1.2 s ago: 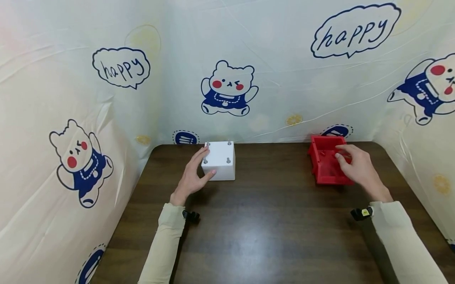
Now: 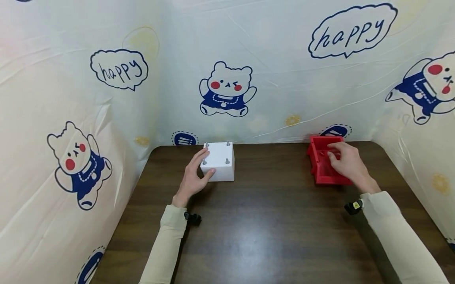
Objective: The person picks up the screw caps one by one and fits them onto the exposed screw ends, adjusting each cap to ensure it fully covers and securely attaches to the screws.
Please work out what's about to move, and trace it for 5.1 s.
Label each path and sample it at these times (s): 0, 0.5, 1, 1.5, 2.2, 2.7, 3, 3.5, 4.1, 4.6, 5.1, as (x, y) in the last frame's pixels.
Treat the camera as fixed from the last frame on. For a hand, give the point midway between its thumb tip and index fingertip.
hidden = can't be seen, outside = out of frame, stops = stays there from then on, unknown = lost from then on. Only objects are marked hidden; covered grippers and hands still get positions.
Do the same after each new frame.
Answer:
right hand: (323, 150) (320, 150) (316, 152) (314, 155) (311, 158) (310, 159) (310, 159) (313, 158) (312, 156) stops

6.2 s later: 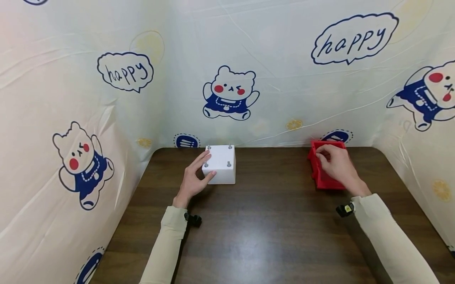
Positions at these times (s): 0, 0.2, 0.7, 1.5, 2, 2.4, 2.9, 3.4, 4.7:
small red screw cap: hidden hidden hidden (302, 154) (297, 153) (290, 154) (288, 153) (284, 152) (271, 153)
right hand: (312, 154) (310, 154) (305, 154) (296, 155) (291, 153) (285, 154) (282, 153) (277, 153) (264, 154)

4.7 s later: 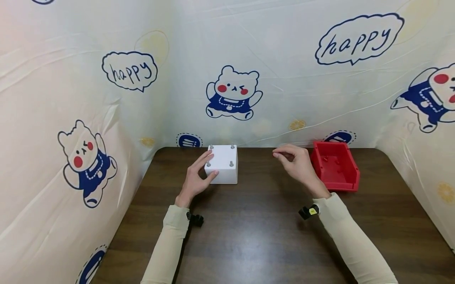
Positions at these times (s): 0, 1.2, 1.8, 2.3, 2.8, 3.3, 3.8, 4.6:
small red screw cap: (274, 153) (264, 152) (260, 152) (258, 153) (254, 153) (249, 154) (245, 155) (240, 157)
right hand: (267, 154) (257, 152) (254, 153) (251, 154) (247, 154) (242, 155) (239, 155) (233, 157)

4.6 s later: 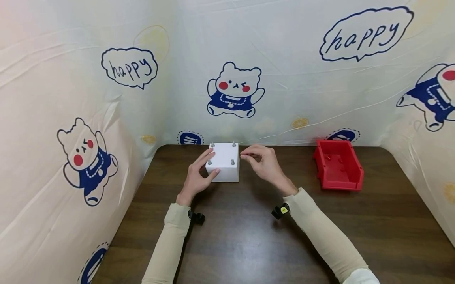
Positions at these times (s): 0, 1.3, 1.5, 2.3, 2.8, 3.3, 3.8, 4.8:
small red screw cap: (241, 155) (236, 155) (235, 155) (232, 156) (233, 158) stops
right hand: (234, 156) (229, 155) (229, 155) (226, 155) (226, 157) stops

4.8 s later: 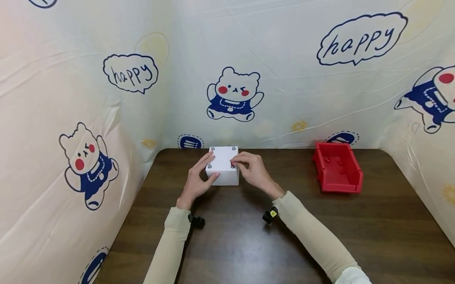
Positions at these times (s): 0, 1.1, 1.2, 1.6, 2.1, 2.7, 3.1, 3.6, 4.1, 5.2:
right hand: (225, 163) (225, 165) (225, 165) (226, 164) (231, 162) (237, 163) (243, 162) (248, 162) (257, 159) (266, 157)

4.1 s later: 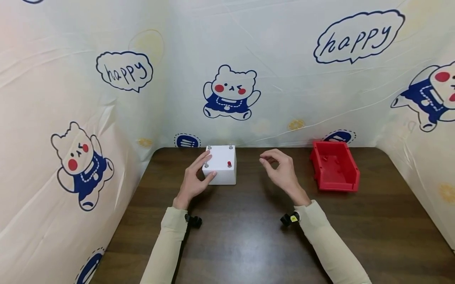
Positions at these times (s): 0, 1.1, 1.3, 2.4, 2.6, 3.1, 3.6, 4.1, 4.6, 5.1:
right hand: (254, 159) (263, 156) (263, 155) (276, 151) (277, 150) (281, 149) (283, 148) (285, 148) (288, 147) (292, 147)

